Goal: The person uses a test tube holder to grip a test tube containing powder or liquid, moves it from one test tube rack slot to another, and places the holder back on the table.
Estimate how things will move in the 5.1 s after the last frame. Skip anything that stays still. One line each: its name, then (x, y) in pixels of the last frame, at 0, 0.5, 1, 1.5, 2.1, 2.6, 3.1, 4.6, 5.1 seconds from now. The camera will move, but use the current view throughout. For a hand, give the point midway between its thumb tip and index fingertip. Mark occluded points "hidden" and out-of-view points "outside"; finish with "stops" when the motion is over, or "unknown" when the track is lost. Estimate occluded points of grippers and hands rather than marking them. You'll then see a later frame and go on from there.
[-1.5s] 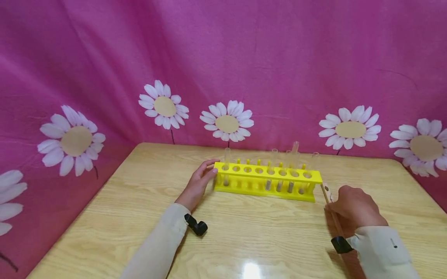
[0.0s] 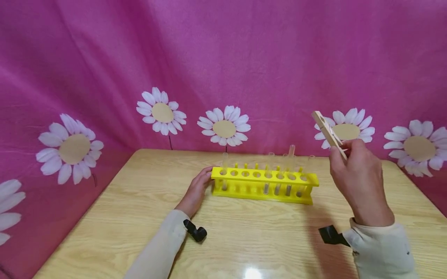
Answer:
wooden test tube holder: (334, 139) (275, 146) (251, 162) (244, 166) (242, 165) (240, 170) (240, 176) (242, 173) (246, 167)
clear glass test tube: (225, 170) (225, 170) (225, 170) (225, 170) (225, 170) (225, 170) (225, 171) (226, 170) (228, 158)
right hand: (335, 147) (278, 151) (257, 167) (249, 171) (247, 171) (245, 176) (245, 180) (246, 177) (249, 172)

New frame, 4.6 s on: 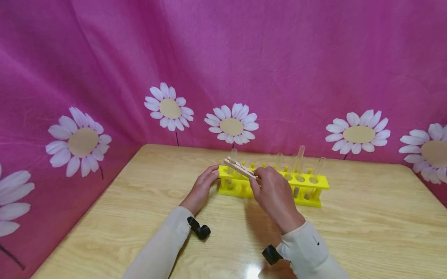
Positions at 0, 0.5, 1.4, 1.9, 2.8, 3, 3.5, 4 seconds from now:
wooden test tube holder: (248, 173) (252, 167) (266, 161) (262, 166) (256, 174) stops
clear glass test tube: (232, 168) (234, 157) (246, 152) (243, 157) (240, 168) stops
right hand: (253, 177) (255, 172) (270, 168) (265, 171) (261, 177) stops

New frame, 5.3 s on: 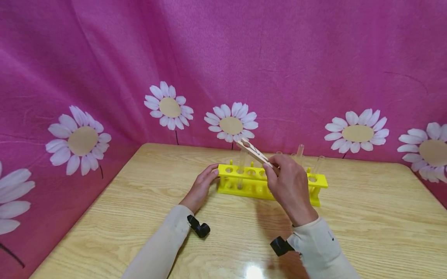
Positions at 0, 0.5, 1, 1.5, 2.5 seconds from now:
wooden test tube holder: (262, 158) (262, 158) (281, 162) (313, 158) (354, 178)
right hand: (266, 164) (267, 164) (287, 168) (318, 165) (353, 183)

